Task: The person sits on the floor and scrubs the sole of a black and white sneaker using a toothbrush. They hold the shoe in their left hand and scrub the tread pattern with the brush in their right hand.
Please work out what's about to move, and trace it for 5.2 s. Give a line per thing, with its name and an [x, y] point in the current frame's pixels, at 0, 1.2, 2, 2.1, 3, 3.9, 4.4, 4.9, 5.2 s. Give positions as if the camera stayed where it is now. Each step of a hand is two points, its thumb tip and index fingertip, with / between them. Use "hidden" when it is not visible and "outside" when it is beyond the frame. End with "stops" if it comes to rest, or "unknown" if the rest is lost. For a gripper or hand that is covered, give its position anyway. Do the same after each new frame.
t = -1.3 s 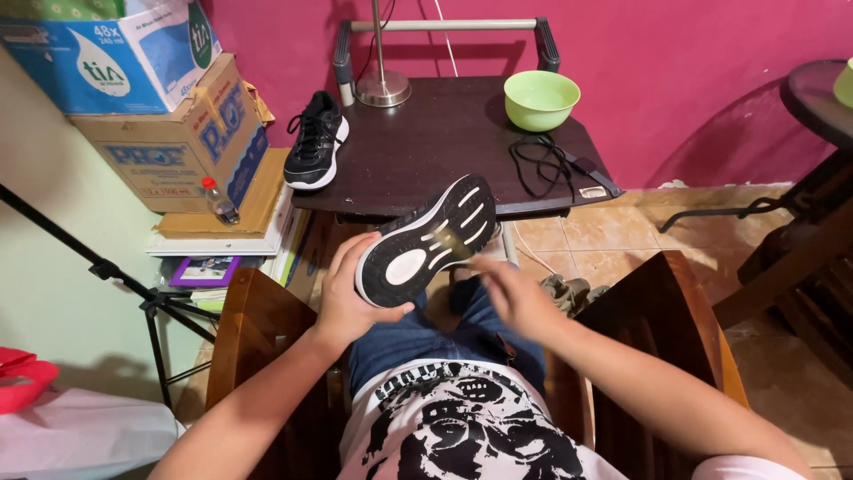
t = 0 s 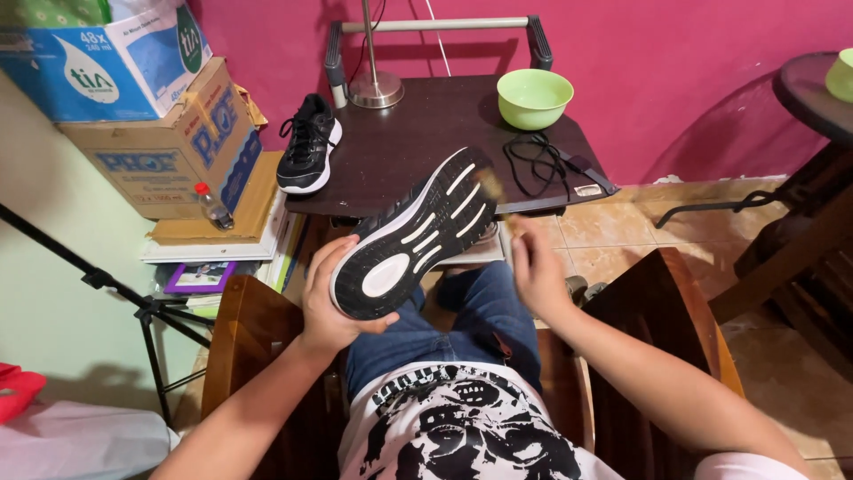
black and white sneaker: [414, 235] [404, 227] [410, 232] [407, 231] [407, 244] stops
yellow toothbrush: [503, 207] [483, 225] [485, 229] [483, 237] [487, 221] [528, 198] [515, 198] [478, 242] [488, 234]
left hand: [401, 317]/[351, 244] [400, 307]/[345, 243] [404, 312]/[356, 246] [402, 309]/[353, 245] [380, 298]/[399, 285] [392, 323]/[398, 289] [365, 290]/[395, 305] [361, 300]/[392, 300] [360, 299]/[392, 301]
right hand: [513, 247]/[507, 226] [501, 263]/[494, 238] [497, 264]/[492, 239] [497, 271]/[491, 246] [506, 262]/[496, 240] [536, 234]/[520, 237] [538, 232]/[527, 222] [517, 255]/[508, 240] [524, 246]/[514, 231]

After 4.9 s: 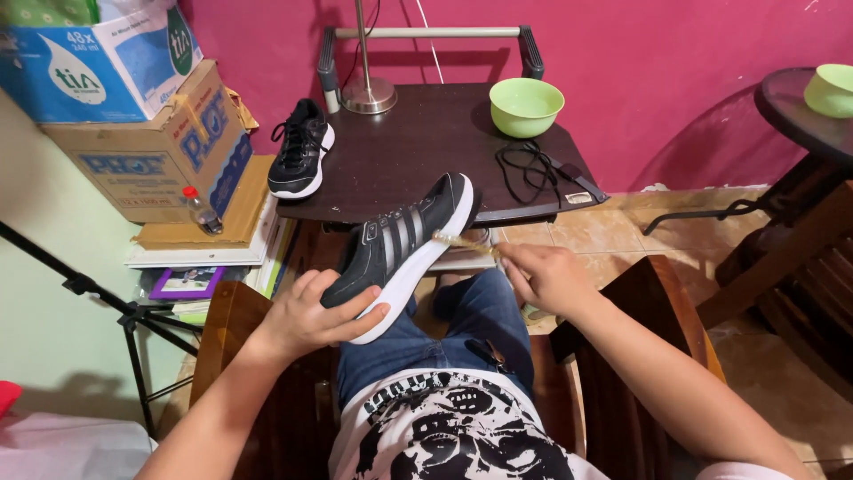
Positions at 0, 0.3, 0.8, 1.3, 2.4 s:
yellow toothbrush: [471, 245] [481, 238] [500, 209] [482, 238] [448, 240]
left hand: [354, 303]/[384, 303] [352, 302]/[384, 304] [353, 297]/[388, 304] [382, 304]/[389, 265] [359, 323]/[374, 259]
right hand: [508, 259]/[500, 244] [515, 250]/[506, 235] [525, 241]/[517, 224] [507, 258]/[499, 249] [467, 267]/[448, 248]

